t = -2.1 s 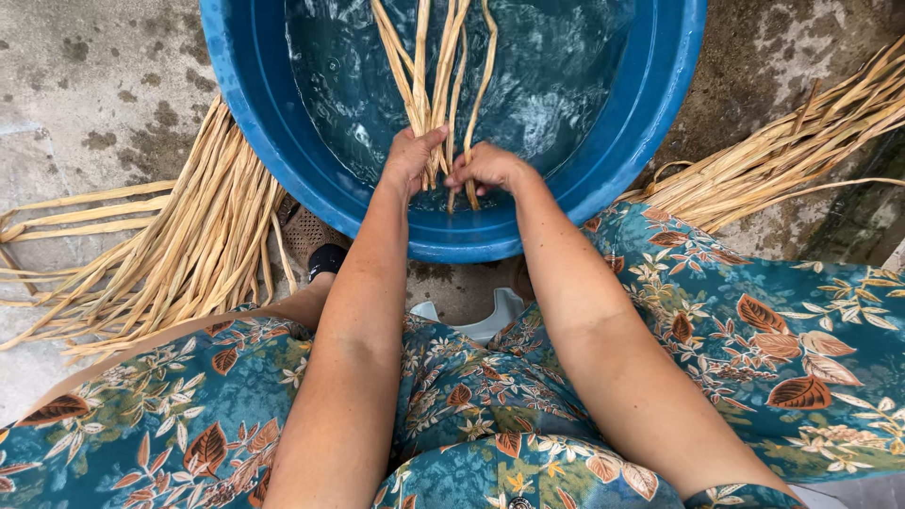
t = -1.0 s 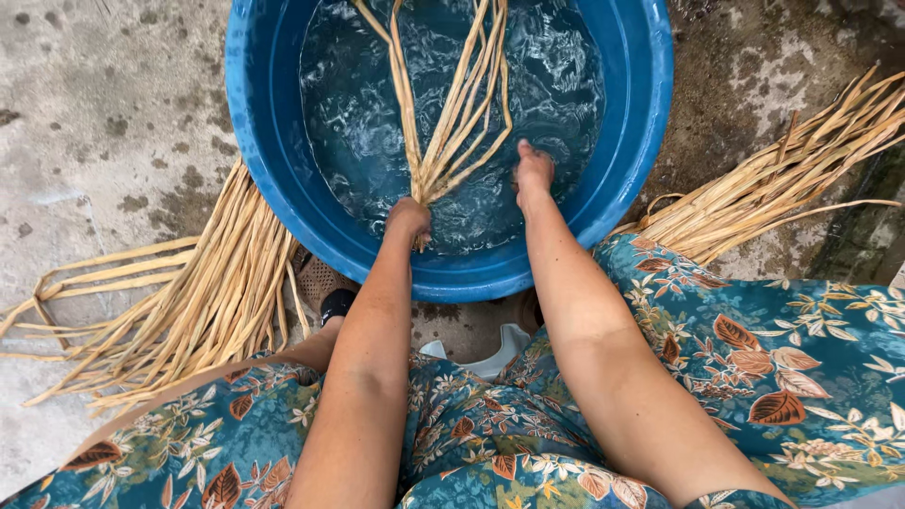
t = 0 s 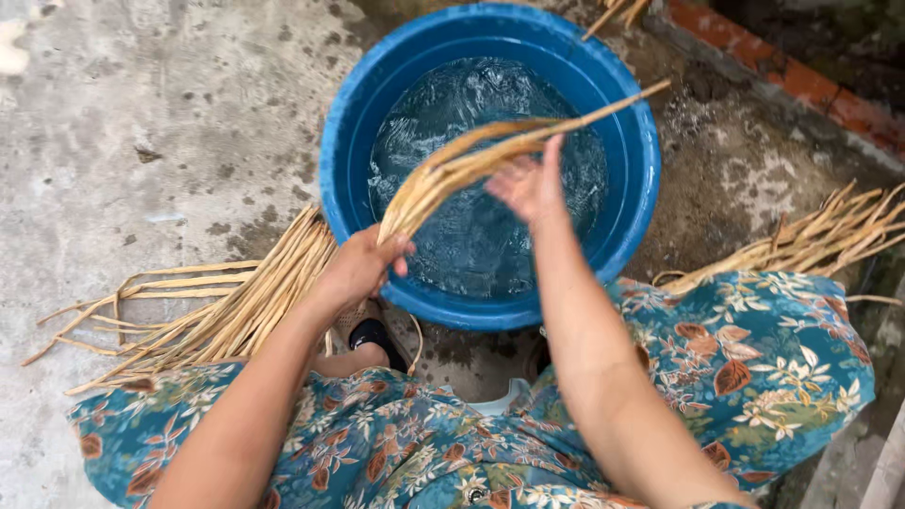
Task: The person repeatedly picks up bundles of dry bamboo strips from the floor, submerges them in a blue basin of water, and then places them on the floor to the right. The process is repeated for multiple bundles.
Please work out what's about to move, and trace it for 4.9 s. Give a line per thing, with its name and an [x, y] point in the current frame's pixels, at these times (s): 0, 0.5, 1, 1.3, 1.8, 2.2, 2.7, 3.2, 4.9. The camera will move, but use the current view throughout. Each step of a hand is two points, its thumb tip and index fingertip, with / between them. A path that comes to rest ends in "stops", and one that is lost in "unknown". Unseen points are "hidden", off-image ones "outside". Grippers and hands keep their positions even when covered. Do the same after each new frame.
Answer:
bundle of tan bamboo strips: [467, 158] [532, 183] [442, 153] [457, 153] [474, 159] [426, 204] [727, 168] outside hidden
left hand: [406, 240]/[411, 255] [504, 288]/[492, 303] [435, 245]/[422, 233] [488, 279]/[487, 261] [473, 234]/[470, 240] [434, 175]/[436, 181] [426, 167]/[439, 180] [416, 193]/[420, 193] [167, 263]/[150, 256]
right hand: [555, 129]/[503, 145] [525, 137]/[517, 141] [421, 213]/[409, 225] [483, 226]/[483, 232] [447, 270]/[443, 268] [493, 272]/[494, 273] [876, 273]/[878, 291] outside [577, 177]/[571, 141]

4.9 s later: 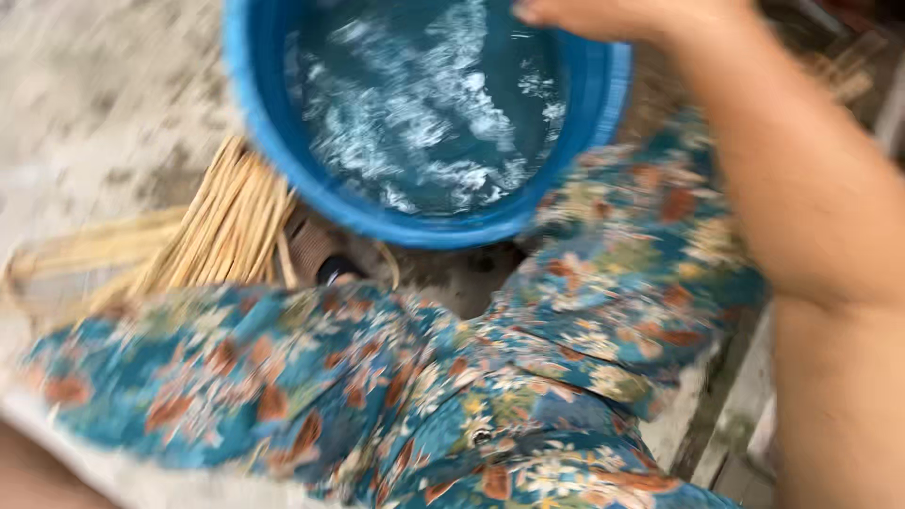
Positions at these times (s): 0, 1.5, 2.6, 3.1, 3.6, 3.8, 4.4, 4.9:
bundle of tan bamboo strips: hidden [180, 222] [377, 60] [401, 79] [388, 65] [372, 68] [353, 103] [442, 104]
left hand: [43, 222]/[17, 217] [201, 230]/[179, 229] [346, 104]/[344, 25] [393, 112]/[368, 121] [415, 110]/[443, 110] [368, 120]/[405, 108] [359, 110]/[394, 107] [445, 181]/[440, 176]
right hand: [540, 56]/[529, 11] [634, 45]/[626, 16] [598, 94]/[593, 58] [465, 85]/[473, 87] [429, 108]/[426, 103] [365, 136]/[375, 110] [356, 112]/[359, 99] [440, 78]/[438, 97]

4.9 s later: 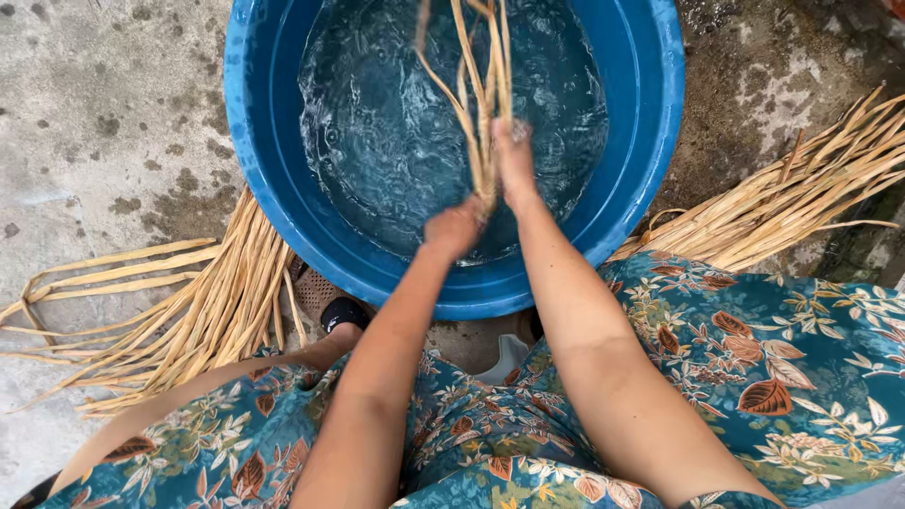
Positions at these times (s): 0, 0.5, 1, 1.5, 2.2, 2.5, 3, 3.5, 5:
bundle of tan bamboo strips: [484, 127] [410, 155] [398, 154] [466, 166] [409, 183] [476, 200] [453, 129] [427, 110] [446, 104]
left hand: [480, 209]/[475, 199] [363, 129]/[423, 104] [384, 143]/[419, 136] [483, 193]/[462, 182] [385, 143]/[423, 113] [481, 148]/[492, 144] [408, 32]/[365, 17] [441, 160]/[437, 156] [458, 186]/[458, 213]
right hand: [484, 101]/[480, 120] [378, 155]/[388, 134] [380, 159]/[403, 138] [510, 98]/[481, 117] [366, 157]/[393, 115] [467, 125]/[480, 117] [596, 25]/[564, 17] [439, 152]/[437, 157] [442, 151]/[442, 166]

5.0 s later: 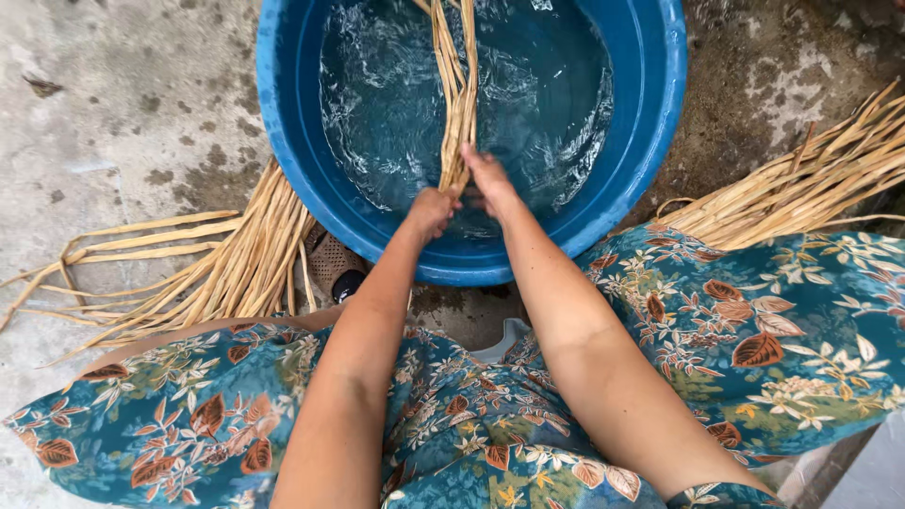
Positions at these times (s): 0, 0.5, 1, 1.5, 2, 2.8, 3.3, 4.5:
bundle of tan bamboo strips: [458, 92] [500, 113] [435, 87] [498, 84] [436, 82] [439, 96] [421, 97] [437, 38]
left hand: [469, 175]/[468, 202] [456, 218]/[439, 244] [419, 134]/[411, 133] [446, 156]/[452, 167] [465, 181]/[459, 195] [462, 192]/[454, 202] [373, 180]/[379, 206] [451, 191]/[439, 205]
right hand: [454, 139]/[453, 154] [521, 26]/[497, 35] [385, 96]/[362, 93] [615, 17]/[558, 22] [442, 67]/[422, 76] [424, 90]/[416, 99] [562, 62]/[498, 81] [431, 149]/[423, 148]

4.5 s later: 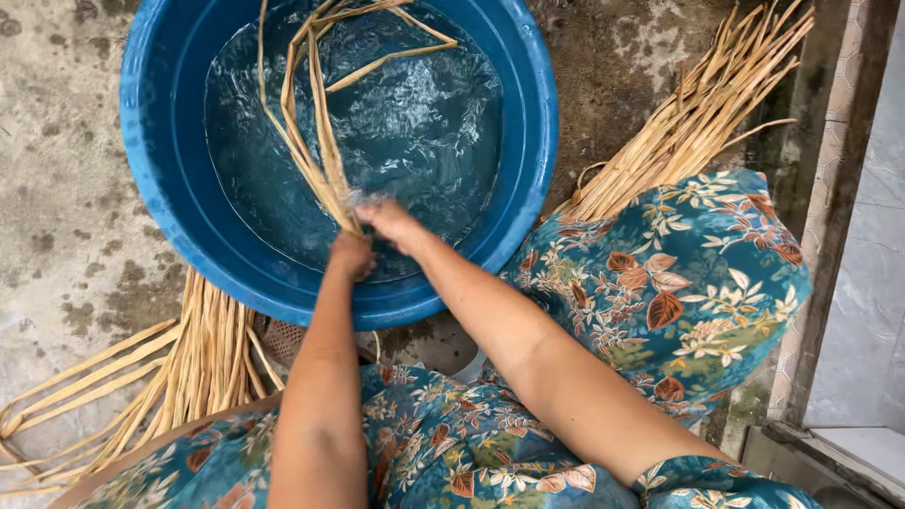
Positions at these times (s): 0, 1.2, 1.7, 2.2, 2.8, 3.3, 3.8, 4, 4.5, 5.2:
bundle of tan bamboo strips: [308, 99] [352, 177] [552, 189] [769, 202] [661, 172] hidden hidden hidden hidden hidden
bundle of tan bamboo strips: hidden hidden hidden hidden hidden hidden hidden hidden [201, 358] [47, 359]
left hand: [378, 230]/[373, 246] [304, 144]/[299, 143] [280, 171]/[293, 173] [263, 192]/[273, 188] [260, 211]/[268, 202] [51, 201]/[54, 195] [184, 312]/[159, 311] [220, 313]/[176, 300] [229, 309]/[201, 303] outside
right hand: [341, 200]/[335, 201] [480, 179]/[492, 182] unknown

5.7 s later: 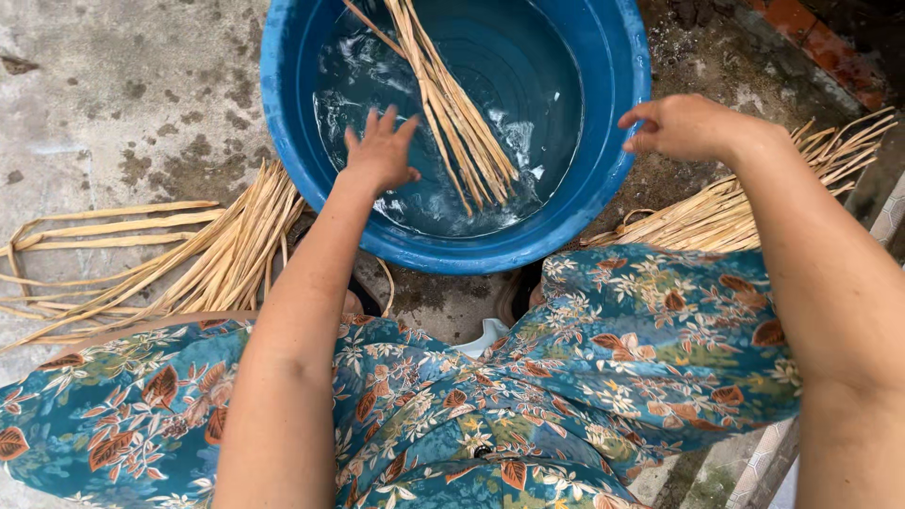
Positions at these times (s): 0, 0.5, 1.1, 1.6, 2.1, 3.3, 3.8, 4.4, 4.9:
bundle of tan bamboo strips: [441, 92] [448, 79] [410, 72] [408, 79] [409, 88] [409, 105] [428, 114] [470, 160] [416, 155]
left hand: [420, 178]/[418, 111] [466, 153]/[452, 159] [432, 126]/[453, 126] [404, 113]/[440, 126] [403, 115]/[443, 126] [414, 107]/[444, 101] [431, 111]/[451, 103] [502, 219]/[501, 215] [399, 114]/[431, 109]
right hand: [619, 146]/[616, 118] [458, 149]/[464, 156] [418, 130]/[431, 113] [414, 130]/[414, 111] [413, 144]/[422, 119] [407, 115]/[429, 97] [421, 127]/[432, 107] [447, 146]/[453, 146] [395, 126]/[409, 107]

